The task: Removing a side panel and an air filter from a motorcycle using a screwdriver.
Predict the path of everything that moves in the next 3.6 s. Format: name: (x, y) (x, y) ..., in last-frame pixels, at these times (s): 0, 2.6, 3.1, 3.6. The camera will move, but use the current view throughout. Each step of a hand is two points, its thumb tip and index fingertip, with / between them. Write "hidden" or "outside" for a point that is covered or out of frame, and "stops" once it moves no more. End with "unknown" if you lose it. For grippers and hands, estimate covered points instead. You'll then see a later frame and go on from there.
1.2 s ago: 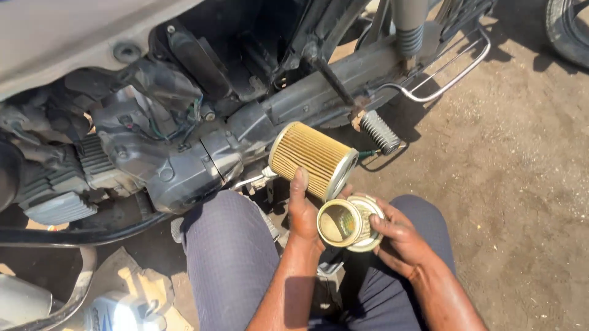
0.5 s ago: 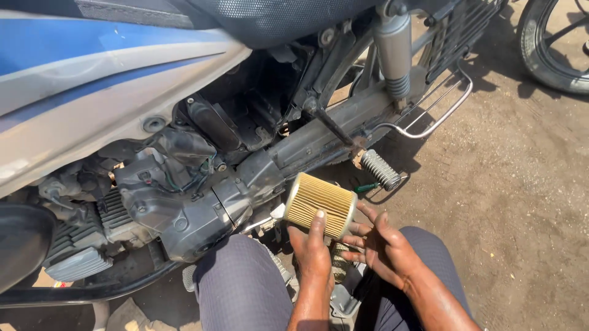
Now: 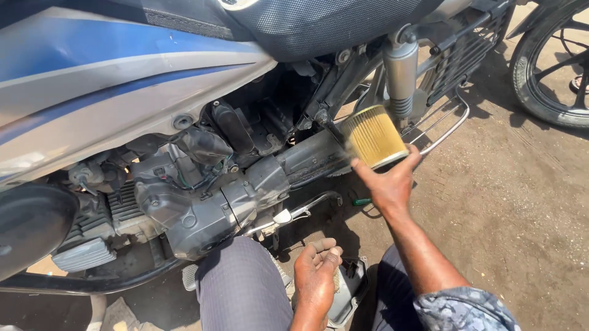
yellow pleated air filter: (375, 138) (319, 313) (320, 305) (333, 284)
right hand: (382, 159)/(448, 145) (339, 319)/(336, 275) (323, 316)/(330, 282) outside

